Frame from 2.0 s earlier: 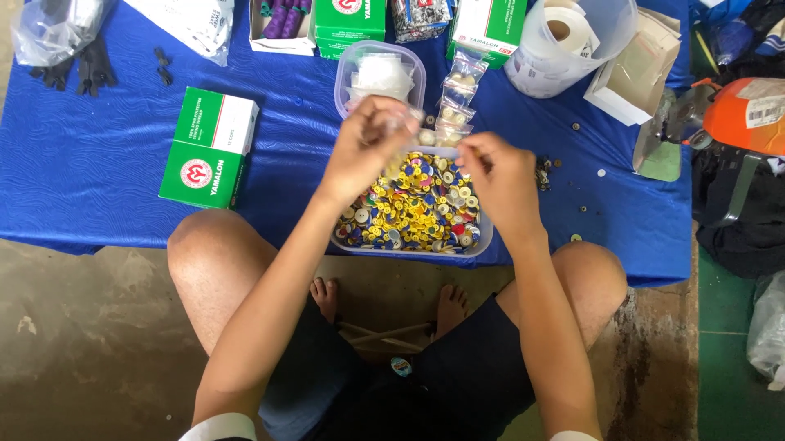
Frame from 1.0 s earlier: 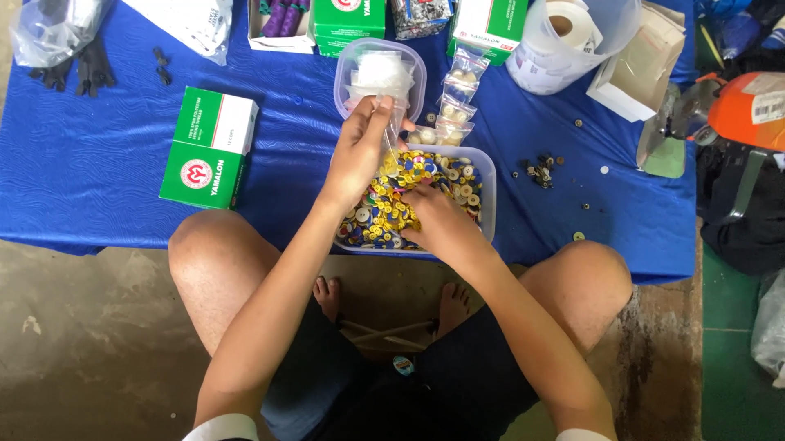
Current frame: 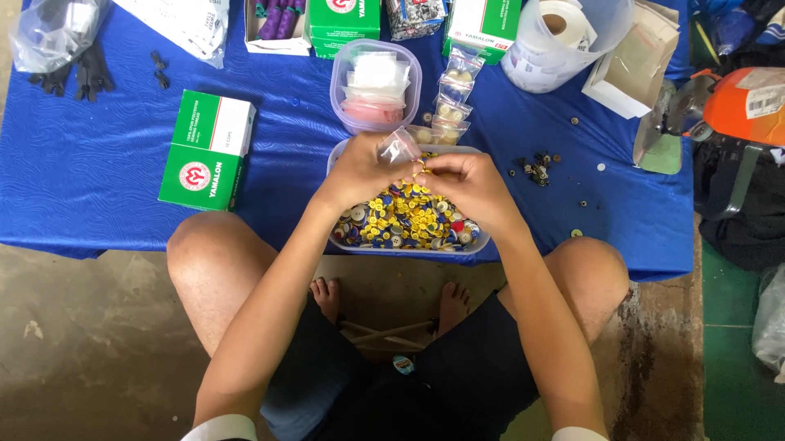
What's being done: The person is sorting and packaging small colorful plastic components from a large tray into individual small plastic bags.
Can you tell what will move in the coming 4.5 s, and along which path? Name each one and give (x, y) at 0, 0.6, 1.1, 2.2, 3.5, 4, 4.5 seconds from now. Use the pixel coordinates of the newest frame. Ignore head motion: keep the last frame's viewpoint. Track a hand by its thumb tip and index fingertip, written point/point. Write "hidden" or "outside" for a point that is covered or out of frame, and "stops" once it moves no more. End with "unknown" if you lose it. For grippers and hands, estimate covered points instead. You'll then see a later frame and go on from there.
small clear plastic zip bag: (397, 148) (394, 146) (396, 145) (393, 146) (401, 149) (394, 146) (415, 158)
handful of yellow buttons: (423, 168) (423, 163) (426, 162) (430, 166) (421, 160) (422, 161) (443, 154)
left hand: (416, 164)/(422, 153) (408, 161)/(420, 148) (415, 166)/(423, 147) (421, 170)/(419, 146) (413, 159)/(425, 141) (407, 160)/(417, 140) (431, 174)/(424, 147)
right hand: (416, 181)/(419, 164) (428, 162)/(419, 154) (418, 176)/(419, 157) (419, 177)/(416, 145) (421, 163)/(416, 151) (423, 158)/(417, 146) (446, 154)/(439, 140)

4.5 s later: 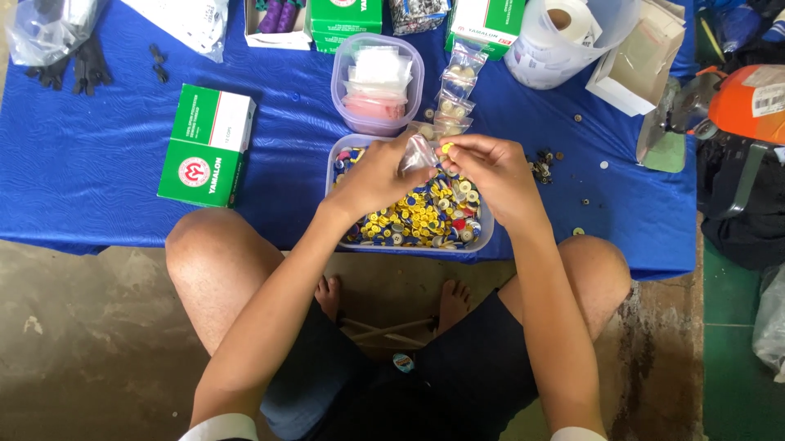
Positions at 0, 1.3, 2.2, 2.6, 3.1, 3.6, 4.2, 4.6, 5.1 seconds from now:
small clear plastic zip bag: (417, 154) (425, 164) (425, 164) (425, 160) (420, 148) (379, 125) (368, 128) (372, 137) (403, 152)
left hand: (433, 171)/(426, 143) (437, 180)/(427, 162) (444, 180)/(432, 167) (450, 174)/(435, 166) (437, 158)/(435, 155) (393, 98)/(386, 90) (362, 87)/(368, 81) (373, 91)/(378, 91) (425, 171)/(431, 160)
right hand: (449, 151)/(441, 137) (450, 163)/(431, 151) (447, 161)/(432, 150) (449, 154)/(431, 144) (467, 139)/(460, 132) (438, 172)/(435, 159) (411, 222)/(421, 208) (417, 207)/(442, 213) (441, 166)/(440, 150)

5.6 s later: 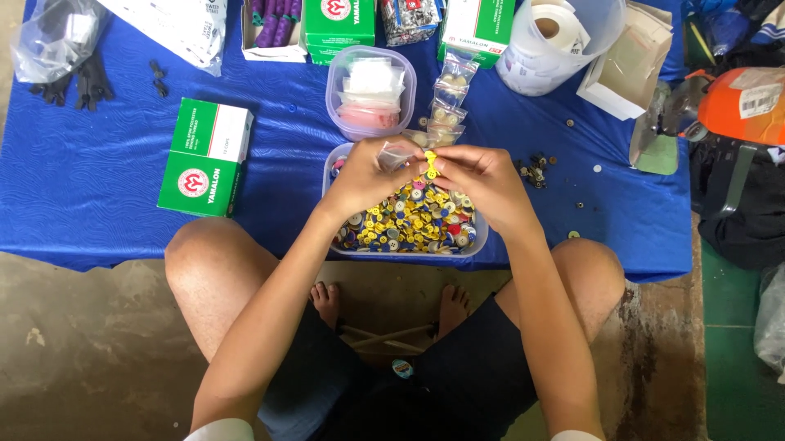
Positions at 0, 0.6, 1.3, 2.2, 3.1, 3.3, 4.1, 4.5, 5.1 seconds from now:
small clear plastic zip bag: (395, 156) (396, 160) (398, 166) (396, 172) (412, 180) (414, 177) (404, 172) (405, 168) (417, 189)
handful of yellow buttons: (430, 164) (438, 163) (433, 179) (435, 183) (435, 188) (437, 184) (434, 180) (444, 167) (449, 192)
left hand: (425, 165)/(431, 152) (430, 170)/(434, 161) (422, 175)/(426, 158) (412, 173)/(426, 164) (419, 181)/(428, 178) (421, 180)/(429, 175) (424, 173)/(436, 171) (417, 173)/(426, 173) (423, 207)/(422, 184)
right hand: (431, 165)/(427, 151) (438, 162)/(427, 151) (445, 175)/(436, 168) (441, 174)/(423, 165) (437, 185)/(425, 168) (440, 182)/(429, 168) (434, 177)/(426, 165) (450, 169)/(442, 153) (433, 195)/(423, 178)

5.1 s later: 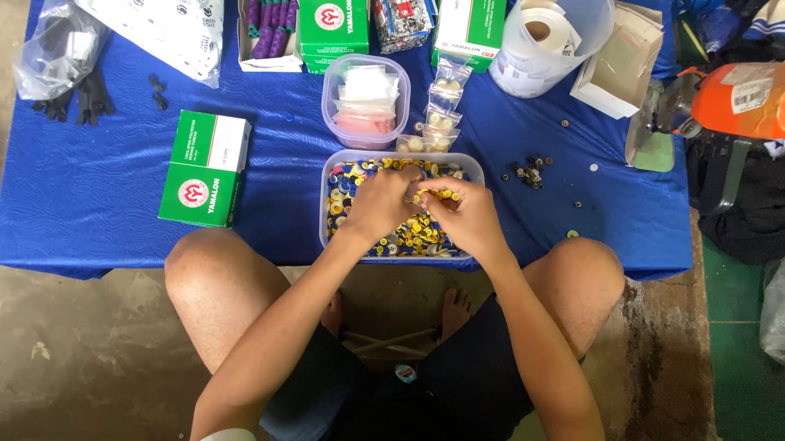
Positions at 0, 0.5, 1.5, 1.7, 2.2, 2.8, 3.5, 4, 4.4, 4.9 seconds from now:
small clear plastic zip bag: (413, 192) (421, 190) (421, 185) (422, 187) (423, 188) (405, 173) (365, 140) (370, 138) (372, 141) (369, 145)
left hand: (420, 209)/(418, 187) (434, 207)/(429, 179) (438, 205)/(431, 165) (440, 207)/(436, 168) (446, 206)/(438, 170) (421, 164)/(420, 152) (360, 110)/(380, 119) (375, 115)/(390, 124) (385, 122)/(395, 131) (382, 132)/(396, 166)
right hand: (429, 197)/(419, 181) (447, 190)/(431, 170) (435, 187)/(431, 164) (439, 183)/(437, 163) (444, 181)/(438, 167) (449, 178)/(444, 172) (386, 232)/(386, 218) (381, 234)/(377, 226) (389, 226)/(387, 212) (707, 341)/(713, 313)

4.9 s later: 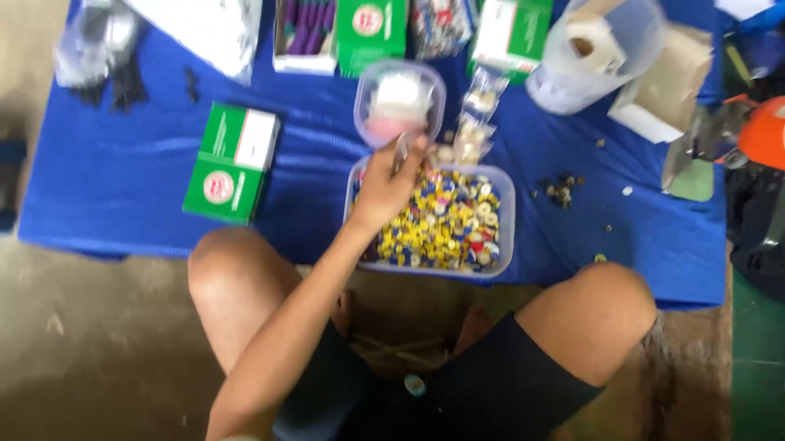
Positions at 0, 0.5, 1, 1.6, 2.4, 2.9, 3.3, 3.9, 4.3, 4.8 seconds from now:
small clear plastic zip bag: (406, 151) (409, 148) (409, 152) (420, 154) (415, 157) (413, 192) (419, 180) (421, 176) stops
left hand: (422, 139)/(431, 174) (428, 138)/(436, 175) (429, 145)/(436, 161) (437, 148)/(438, 165) (439, 161)/(430, 162) (416, 211)/(410, 199) (437, 199)/(435, 190) (437, 186)/(435, 194) (440, 184)/(441, 189) (440, 184)/(446, 182)
right hand: (729, 379)/(737, 351) (673, 375)/(670, 363) (678, 333)/(658, 329) (408, 239)/(418, 215) (407, 233)/(406, 222) (416, 223)/(412, 219) (437, 199)/(436, 187) (443, 195)/(442, 181) (447, 190)/(448, 181) (448, 188)/(447, 177)

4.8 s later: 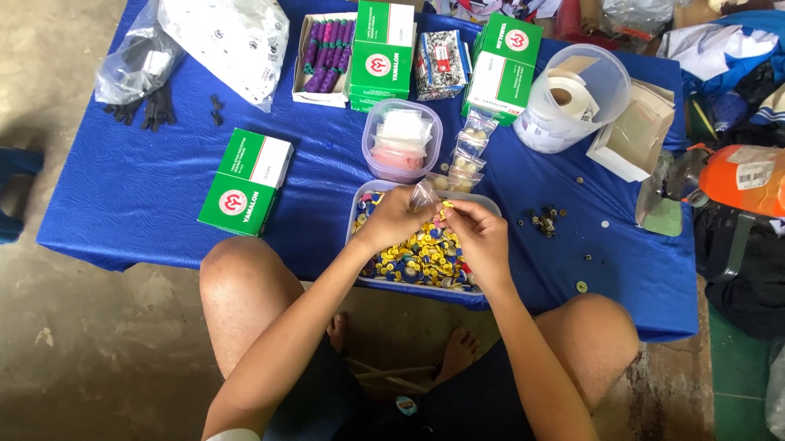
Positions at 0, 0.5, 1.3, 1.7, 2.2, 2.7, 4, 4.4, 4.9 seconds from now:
small clear plastic zip bag: (423, 196) (423, 194) (424, 188) (437, 186) (430, 199) (405, 175) (420, 194) (423, 187) (425, 181)
handful of yellow buttons: (445, 208) (449, 206) (458, 196) (471, 186) (448, 199) hidden hidden hidden hidden
left hand: (437, 207)/(443, 206) (440, 205)/(446, 198) (450, 194)/(455, 189) (439, 191)/(461, 192) (443, 213)/(452, 181) (391, 147)/(416, 146) (449, 208)/(444, 190) stops
right hand: (445, 210)/(444, 202) (447, 209)/(447, 200) (458, 197)/(458, 189) (472, 190)/(473, 179) (454, 196)/(445, 184) (408, 254)/(400, 244) (437, 219)/(439, 210) (439, 218)/(442, 204) (450, 209)/(455, 197)

